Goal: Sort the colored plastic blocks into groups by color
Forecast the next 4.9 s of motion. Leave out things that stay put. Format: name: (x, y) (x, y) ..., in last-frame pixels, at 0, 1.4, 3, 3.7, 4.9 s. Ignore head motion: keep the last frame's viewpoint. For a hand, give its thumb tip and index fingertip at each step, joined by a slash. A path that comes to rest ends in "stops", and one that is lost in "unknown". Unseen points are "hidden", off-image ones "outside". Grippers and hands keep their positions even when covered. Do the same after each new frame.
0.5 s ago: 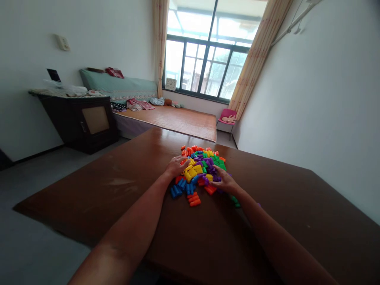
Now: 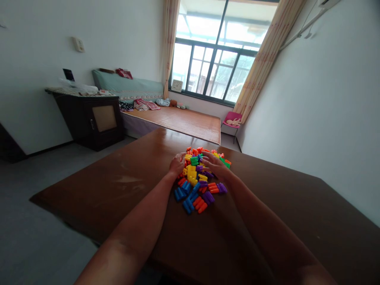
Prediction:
pile of colored plastic blocks: (199, 174) (199, 166) (180, 167) (182, 165) (183, 169)
purple plastic block: hidden hidden (218, 189) (227, 189) (247, 193)
left hand: (184, 158)/(188, 154) (205, 204)/(209, 200) (202, 198)/(204, 193) (195, 177)/(196, 178) (207, 180)/(212, 180)
right hand: (202, 161)/(200, 153) (215, 167)/(216, 163) unknown

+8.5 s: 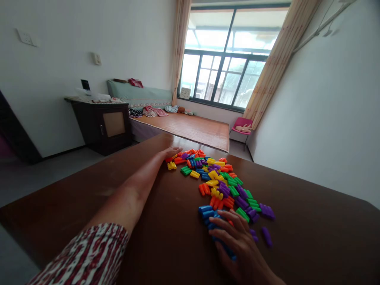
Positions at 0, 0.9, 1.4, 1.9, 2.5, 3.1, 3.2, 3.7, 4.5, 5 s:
pile of colored plastic blocks: (217, 184) (219, 190) (221, 192) (224, 199) (226, 205) (224, 201) (223, 203) (226, 208) stops
green plastic block: hidden hidden hidden hidden hidden hidden hidden (287, 213) (293, 211) (283, 192)
left hand: (186, 151)/(185, 151) (206, 144)/(205, 147) (217, 163)/(214, 163) (233, 159)/(232, 163) (229, 176)/(230, 175) outside outside (256, 231)/(243, 234) (192, 174)/(194, 172) (194, 176)/(195, 176)
right hand: (221, 240)/(210, 233) (231, 227)/(221, 228) (230, 225)/(221, 226) (230, 228)/(222, 230) (229, 231)/(222, 233) (281, 206)/(274, 203) (272, 203)/(264, 201) (288, 200)/(278, 199) (283, 206)/(287, 205) (281, 195)/(280, 191)

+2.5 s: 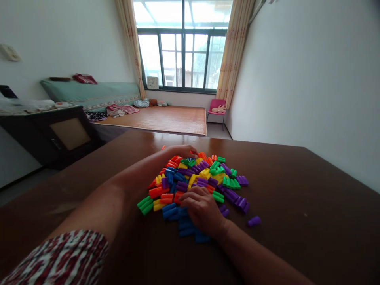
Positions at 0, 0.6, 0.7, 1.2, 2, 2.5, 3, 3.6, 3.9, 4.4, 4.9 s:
pile of colored plastic blocks: (193, 184) (190, 181) (189, 183) (185, 187) stops
green plastic block: hidden hidden hidden (239, 178) (247, 174) (241, 159) (239, 153) (236, 153) (239, 154) stops
left hand: (196, 157)/(198, 157) (222, 244)/(230, 230) (224, 255)/(233, 237) (205, 198)/(200, 204) (156, 166)/(160, 163) (159, 168)/(162, 167) (158, 168)/(161, 167) (158, 168)/(161, 166) (138, 158)/(141, 155) (136, 159)/(139, 160) (146, 163)/(149, 165)
right hand: (186, 206)/(180, 210) (238, 170)/(235, 170) (231, 170)/(227, 170) (238, 165)/(234, 166) (240, 170)/(244, 168) (241, 161)/(242, 158) (239, 153)/(238, 149) (235, 152)/(236, 150) (253, 157)/(255, 159) (271, 157)/(273, 151) (258, 157)/(258, 154)

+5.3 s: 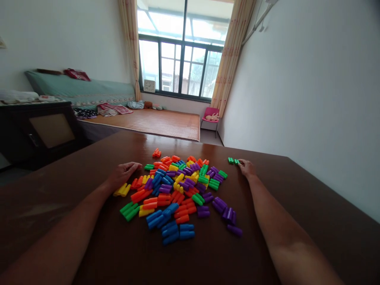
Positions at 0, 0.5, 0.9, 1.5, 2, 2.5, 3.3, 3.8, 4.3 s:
green plastic block: (223, 174) (223, 174) (236, 173) (245, 168) (241, 165) (239, 164) stops
right hand: (238, 164)/(237, 161) (224, 171)/(221, 168) (233, 170)/(239, 172) (242, 165)/(247, 168) (243, 169)/(243, 165) (218, 167)/(216, 166) unknown

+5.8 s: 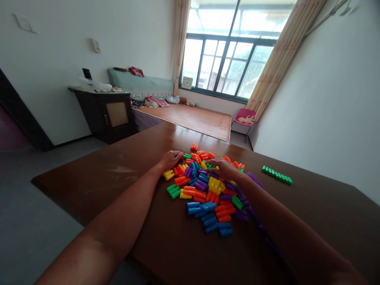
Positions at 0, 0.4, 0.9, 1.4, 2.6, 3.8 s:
green plastic block: (212, 167) (236, 168) (240, 173) (245, 167) (274, 177) (288, 178)
right hand: (211, 169)/(205, 164) (238, 171)/(234, 166) (244, 176)/(239, 176) (248, 172)/(246, 168) (277, 182)/(278, 180) (288, 170)/(293, 171)

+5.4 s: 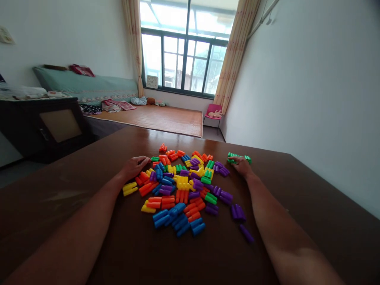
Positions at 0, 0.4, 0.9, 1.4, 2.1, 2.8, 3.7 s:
green plastic block: (231, 162) (221, 159) (222, 156) (223, 153) (223, 153) (223, 153) hidden
green plastic block: hidden hidden hidden hidden (225, 155) (236, 161) (236, 163)
right hand: (229, 162)/(228, 159) (223, 161)/(220, 159) (203, 154)/(201, 152) unknown

